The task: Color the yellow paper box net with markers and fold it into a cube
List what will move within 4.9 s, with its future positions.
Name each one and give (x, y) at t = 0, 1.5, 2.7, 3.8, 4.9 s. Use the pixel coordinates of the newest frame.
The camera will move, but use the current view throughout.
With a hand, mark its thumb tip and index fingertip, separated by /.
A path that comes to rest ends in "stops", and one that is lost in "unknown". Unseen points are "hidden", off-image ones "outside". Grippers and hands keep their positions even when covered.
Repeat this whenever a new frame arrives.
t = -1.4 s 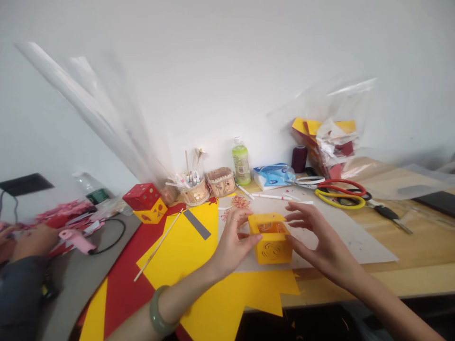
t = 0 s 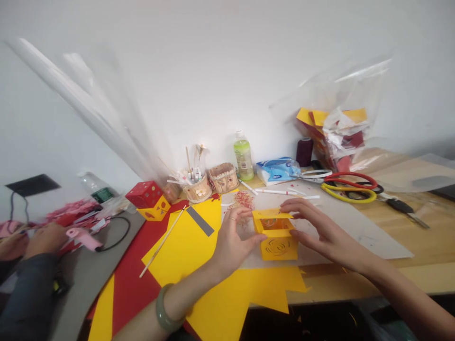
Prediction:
left hand: (264, 234)/(249, 213) (262, 239)/(277, 230) (267, 244)/(275, 235) (266, 243)/(274, 238) (263, 250)/(256, 213)
right hand: (290, 228)/(280, 215) (290, 233)/(279, 221) (287, 232)/(289, 244) (290, 240)/(285, 236) (284, 241)/(273, 209)

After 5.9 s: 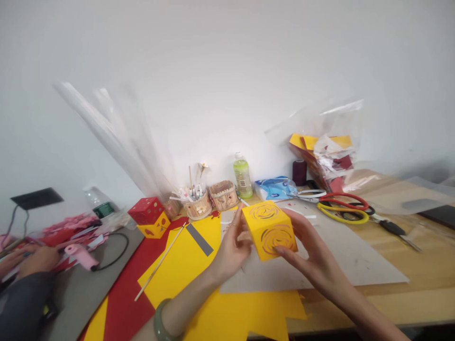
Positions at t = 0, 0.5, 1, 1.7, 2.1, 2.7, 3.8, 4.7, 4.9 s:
yellow paper cube with cut-out patterns: (269, 230) (252, 236) (255, 235) (264, 246) (265, 252) (264, 253) (268, 258) (264, 246) (263, 246)
left hand: (259, 243)/(243, 204) (226, 216)/(251, 212) (226, 216)/(258, 219) (237, 226)/(270, 237) (239, 229)/(274, 245) (239, 228)/(271, 242) (262, 248)/(258, 222) (252, 243)/(244, 218) (252, 241)/(244, 218)
right hand: (276, 243)/(279, 212) (282, 263)/(287, 214) (273, 262)/(273, 222) (277, 266)/(269, 239) (279, 247)/(275, 237) (286, 236)/(276, 237) (278, 248)/(267, 243) (284, 260)/(289, 271) (284, 257)/(290, 269)

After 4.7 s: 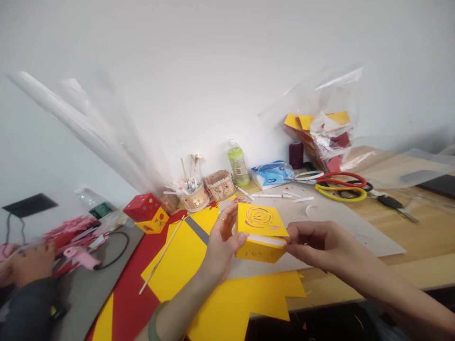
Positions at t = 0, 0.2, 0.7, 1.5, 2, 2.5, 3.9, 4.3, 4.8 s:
yellow paper cube with cut-out patterns: (261, 232) (260, 232) (260, 234) (259, 235) (261, 235) (260, 235) (245, 219) (241, 216) (241, 218)
white tape backing strip: (266, 241) (265, 238) (264, 234) (262, 228) (263, 227) (264, 225) hidden (256, 226) (297, 200)
left hand: (248, 230)/(240, 206) (248, 228)/(240, 206) (247, 225)/(240, 209) (246, 220)/(242, 212) (247, 221)/(243, 211) (249, 218)/(245, 211) (250, 231)/(221, 211) (241, 222)/(221, 208) (223, 214)/(222, 207)
right hand: (282, 244)/(288, 255) (281, 241)/(288, 253) (277, 234)/(285, 246) (279, 230)/(279, 239) (280, 227)/(283, 241) (278, 225)/(283, 239) (265, 218)/(265, 221) (260, 230)/(263, 238) (302, 195)/(297, 193)

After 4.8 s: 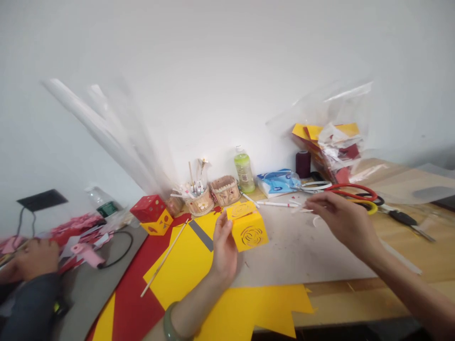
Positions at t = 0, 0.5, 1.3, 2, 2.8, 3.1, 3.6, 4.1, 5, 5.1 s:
yellow paper cube with cut-out patterns: (247, 225) (254, 241) (260, 248) (265, 251) (265, 246) (262, 244) (263, 244) (264, 248) stops
white tape backing strip: hidden (261, 233) (266, 258) (275, 264) (278, 249) (275, 249) (297, 232) (315, 217) (334, 214) (334, 214)
left hand: (229, 221)/(228, 213) (228, 223)/(241, 218) (231, 231)/(245, 225) (269, 276)/(275, 261) (269, 267)/(274, 266) (267, 265)/(271, 266) (269, 267)/(271, 267) (265, 265)/(266, 259) (253, 255)/(257, 238) (255, 258)/(258, 243)
right hand: (309, 205)/(304, 203) (295, 221)/(289, 223) (283, 261)/(272, 265) (278, 267)/(268, 268) (279, 269)/(264, 264) (275, 272)/(261, 267) (275, 261)/(267, 266) (322, 212)/(319, 223) (293, 273)/(280, 264) (293, 268)/(284, 261)

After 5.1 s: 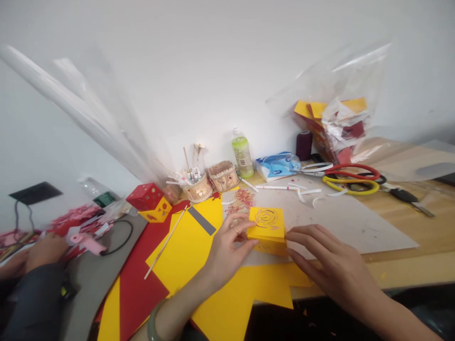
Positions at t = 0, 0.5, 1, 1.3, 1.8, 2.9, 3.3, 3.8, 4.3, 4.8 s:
left hand: (255, 240)/(258, 226) (269, 252)/(265, 212) (274, 255)/(273, 219) (271, 250)/(273, 223) (268, 248)/(270, 227) (267, 247)/(268, 231) (265, 246)/(269, 232) (261, 233)/(269, 227) (261, 233)/(266, 217) (262, 247)/(248, 198)
right hand: (293, 248)/(284, 242) (292, 238)/(291, 243) (289, 236)/(284, 237) (288, 237)/(284, 240) (287, 238)/(283, 240) (288, 237)/(282, 239) (289, 240)/(282, 241) (288, 240)/(282, 234) (286, 237)/(274, 229) (280, 240)/(273, 205)

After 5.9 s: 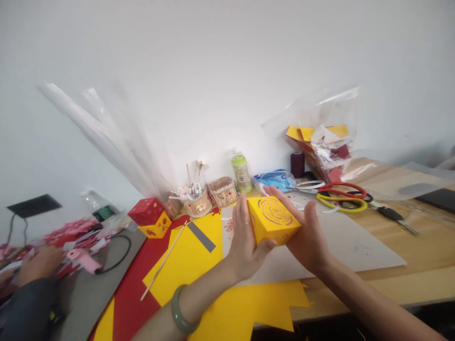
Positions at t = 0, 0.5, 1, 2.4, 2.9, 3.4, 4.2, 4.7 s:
yellow paper cube with cut-out patterns: (273, 220) (257, 204) (250, 203) (248, 201) (249, 201) (244, 194) (246, 195) (242, 191)
left hand: (275, 240)/(245, 196) (245, 190)/(250, 185) (230, 187)/(235, 182) (250, 219)/(242, 184) (250, 226)/(239, 181) (247, 209)/(233, 177) (254, 213)/(238, 182) (248, 205)/(231, 178)
right hand: (308, 198)/(268, 188) (281, 184)/(260, 177) (248, 204)/(247, 180) (252, 217)/(251, 186) (253, 216)/(251, 188) (256, 203)/(253, 189) (258, 199)/(255, 197) (253, 212)/(247, 199)

